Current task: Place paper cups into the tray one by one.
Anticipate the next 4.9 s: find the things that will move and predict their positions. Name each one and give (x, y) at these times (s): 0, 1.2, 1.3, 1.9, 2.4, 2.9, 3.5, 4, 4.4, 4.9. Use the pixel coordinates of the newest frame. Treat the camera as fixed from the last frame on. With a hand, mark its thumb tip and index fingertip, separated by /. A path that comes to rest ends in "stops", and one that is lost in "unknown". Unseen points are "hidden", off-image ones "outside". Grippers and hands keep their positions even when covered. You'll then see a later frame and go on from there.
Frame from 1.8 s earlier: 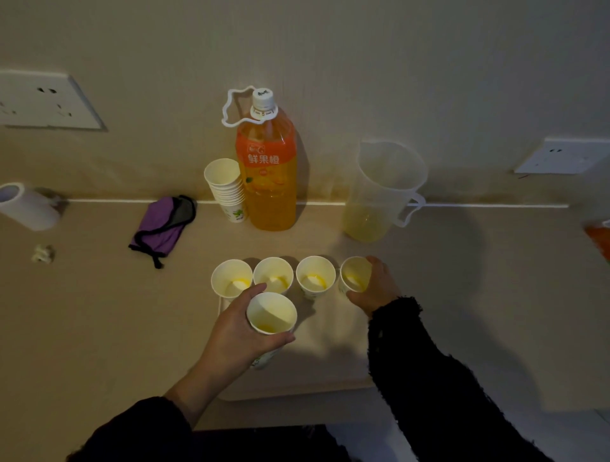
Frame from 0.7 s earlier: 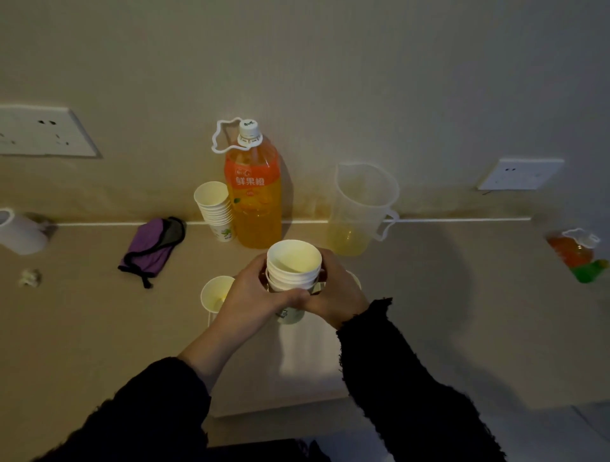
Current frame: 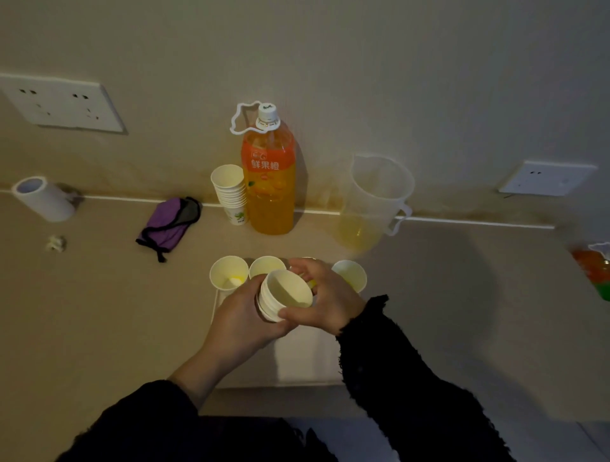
short stack of paper cups: (280, 298) (167, 310) (165, 310) (167, 303) (186, 276) (224, 290) (217, 283) (219, 283) (219, 278) (183, 268)
white paper cup: hidden hidden hidden hidden hidden hidden hidden (224, 266) (241, 252) (285, 293)
left hand: (302, 321)/(287, 284) (189, 324)/(162, 294) (191, 326)/(160, 294) (189, 318)/(161, 285) (206, 297)/(191, 257) (238, 316)/(233, 271) (235, 303)/(228, 275) (238, 301)/(228, 270) (243, 293)/(231, 255) (206, 282)/(177, 252)
right hand: (274, 315)/(285, 261) (219, 337)/(242, 289) (216, 334)/(240, 286) (206, 342)/(236, 288) (203, 281)/(241, 245) (208, 307)/(239, 246) (217, 286)/(230, 290) (230, 266)/(240, 274) (223, 258)/(246, 237) (272, 309)/(296, 268)

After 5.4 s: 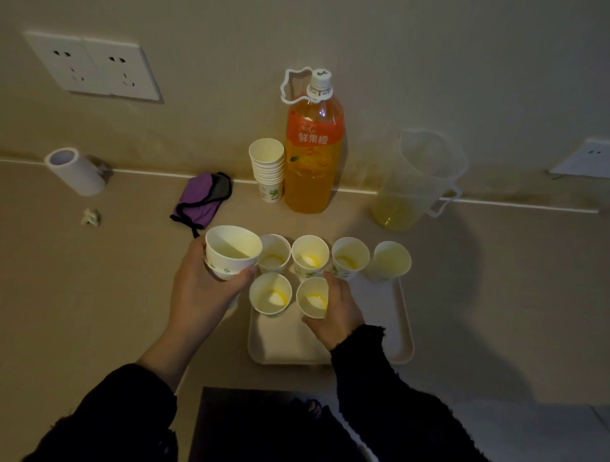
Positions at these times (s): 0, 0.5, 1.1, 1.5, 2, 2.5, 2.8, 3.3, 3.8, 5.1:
short stack of paper cups: (233, 252) (234, 251) (298, 242) (298, 245) hidden hidden hidden hidden hidden hidden
white paper cup: hidden hidden hidden hidden (385, 242) (365, 297) (357, 293) stops
white paper cup: hidden hidden hidden hidden (303, 261) (296, 247) (293, 249) (317, 247) (425, 276) (410, 293)
left hand: (255, 268)/(226, 238) (260, 270)/(228, 237) (317, 263)/(293, 224) (323, 268)/(297, 228) (319, 282)/(288, 235) (309, 270)/(275, 222) (306, 271)/(273, 224) (325, 270)/(294, 221) (418, 293)/(389, 247) (349, 289)/(334, 244)
right hand: (302, 316)/(324, 268) (300, 310)/(324, 266) (349, 280)/(352, 240) (322, 264)/(334, 239) (378, 234)/(416, 220) (348, 313)/(370, 275) (340, 311)/(364, 270) (364, 316)/(380, 260) (376, 293)/(401, 241) (383, 313)/(401, 274)

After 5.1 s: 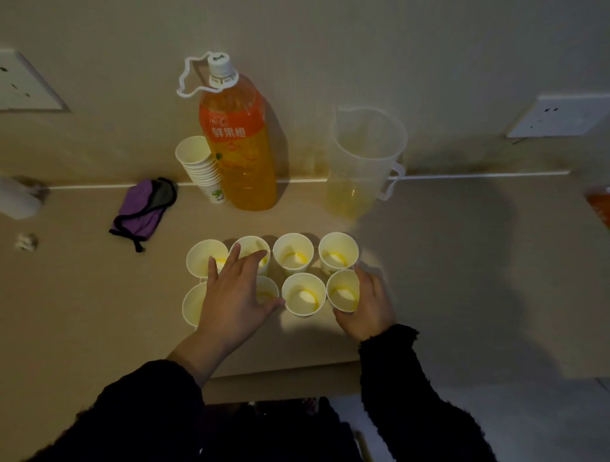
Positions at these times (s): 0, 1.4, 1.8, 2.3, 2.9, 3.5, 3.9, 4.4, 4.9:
tall stack of paper cups: (200, 167) (200, 167) (197, 163) (203, 163) (137, 148) (143, 280) (166, 338) (144, 332) (89, 283)
white paper cup: hidden hidden hidden hidden hidden hidden (162, 322) (155, 302) (211, 366)
left hand: (283, 292)/(264, 245) (217, 212)/(191, 187) (207, 183)/(180, 169) (222, 184)/(201, 164) (174, 177)/(133, 156) (190, 311)/(123, 250) (209, 371)/(158, 296) (180, 362)/(149, 293) (134, 306)/(65, 253)
right hand: (333, 309)/(351, 266) (294, 202)/(298, 192) (257, 197)/(260, 194) (260, 200)/(268, 204) (182, 192)/(205, 169) (103, 294)/(134, 222) (137, 363)/(172, 282) (192, 291)/(228, 246) (202, 386)/(224, 334)

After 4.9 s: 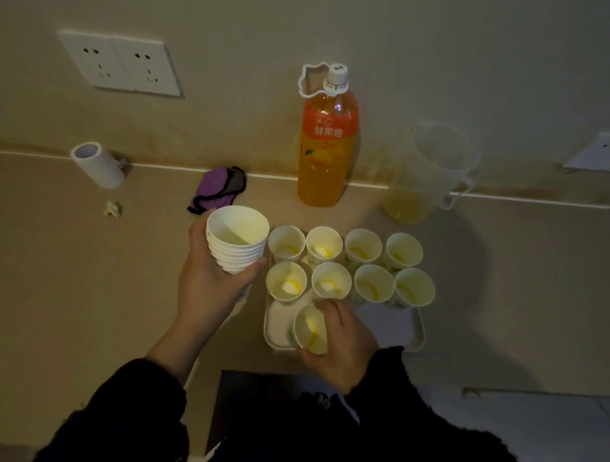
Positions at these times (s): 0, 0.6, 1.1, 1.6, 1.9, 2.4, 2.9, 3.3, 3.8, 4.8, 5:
tall stack of paper cups: (237, 239) (244, 237) (243, 240) (249, 238) (250, 237) (251, 233) (315, 243) (329, 259) (281, 223) (255, 222) (259, 222)
white paper cup: (311, 330) (301, 323) (297, 321) stops
white paper cup: hidden hidden hidden hidden hidden hidden hidden (341, 255) (382, 243) (336, 323) (335, 323)
left hand: (268, 264)/(221, 212) (270, 265)/(226, 208) (269, 267)/(227, 212) (274, 267)/(232, 211) (276, 267)/(234, 211) (277, 262)/(237, 207) (331, 273)/(310, 211) (333, 290)/(331, 229) (301, 250)/(265, 192) (279, 244)/(223, 186) (280, 245)/(227, 187)
right hand: (297, 347)/(312, 306) (281, 365)/(307, 305) (281, 347)/(301, 304) (281, 342)/(298, 306) (273, 346)/(296, 300) (265, 350)/(300, 302) (311, 267)/(339, 212) (321, 274)/(338, 225) (384, 245)/(418, 209) (320, 354)/(336, 305) (315, 368)/(337, 306)

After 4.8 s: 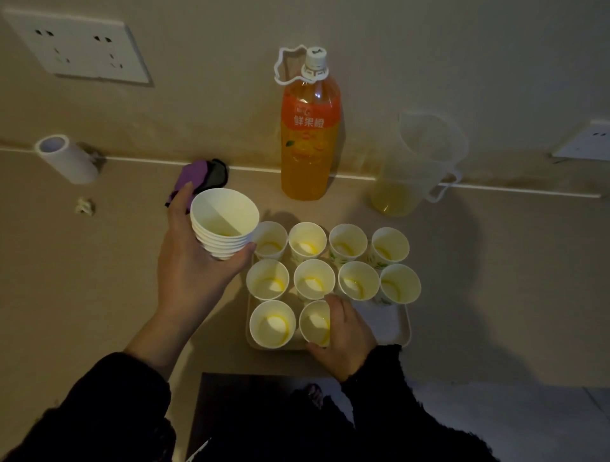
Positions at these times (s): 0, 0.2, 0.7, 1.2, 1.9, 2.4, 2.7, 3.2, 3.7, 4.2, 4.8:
tall stack of paper cups: (224, 223) (227, 223) (248, 219) (325, 260) (313, 264) (335, 260) (312, 235) (306, 231) (292, 234) (294, 234) (339, 272)
white paper cup: hidden hidden hidden (338, 256) (342, 246) (367, 245) (402, 264) (380, 322) (360, 321) stops
left hand: (253, 245)/(190, 185) (254, 246)/(194, 185) (278, 245)/(217, 178) (335, 291)/(330, 231) (333, 288)/(318, 227) (355, 285)/(342, 223) (327, 263)/(305, 207) (323, 255)/(300, 203) (317, 259)/(282, 205) (318, 260)/(284, 207) (350, 302)/(344, 233)
right hand: (302, 356)/(319, 304) (296, 370)/(320, 305) (330, 308)/(355, 276) (303, 276)/(346, 206) (355, 249)/(360, 255) (364, 267)/(375, 236) (409, 274)/(434, 249) (368, 354)/(386, 308) (350, 374)/(366, 321) (346, 344)/(371, 288) (326, 293)/(349, 248)

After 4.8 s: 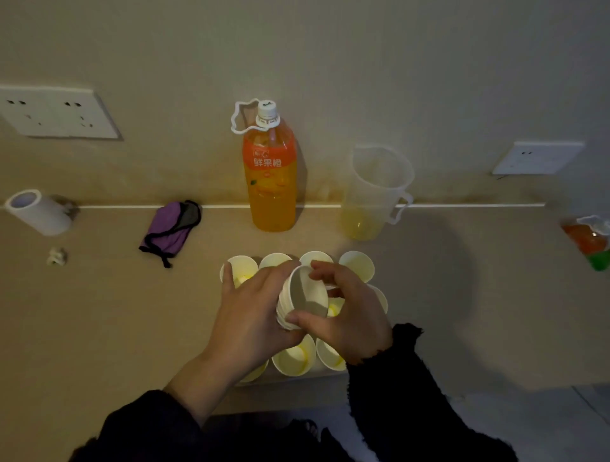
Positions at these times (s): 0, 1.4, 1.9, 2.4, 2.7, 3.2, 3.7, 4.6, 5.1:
tall stack of paper cups: (296, 299) (279, 265) (273, 264) (270, 263) (268, 263) (268, 261) (227, 242) (222, 203) (221, 194)
white paper cup: (309, 293) (408, 329) (380, 339) (377, 340) (379, 342) (379, 342) hidden hidden hidden
left hand: (308, 326)/(300, 262) (303, 289)/(271, 234) (293, 288)/(262, 233) (294, 287)/(260, 235) (288, 287)/(258, 234) (293, 281)/(256, 229) (258, 258)/(216, 221) (235, 213)/(212, 192) (234, 205)/(212, 184)
right hand: (283, 320)/(306, 275) (397, 343)/(416, 305) (365, 351)/(383, 317) (356, 365)/(378, 313) (359, 366)/(381, 312) (346, 270)/(370, 217) (285, 229)/(289, 219) (305, 211)/(308, 210) (305, 218)/(310, 216)

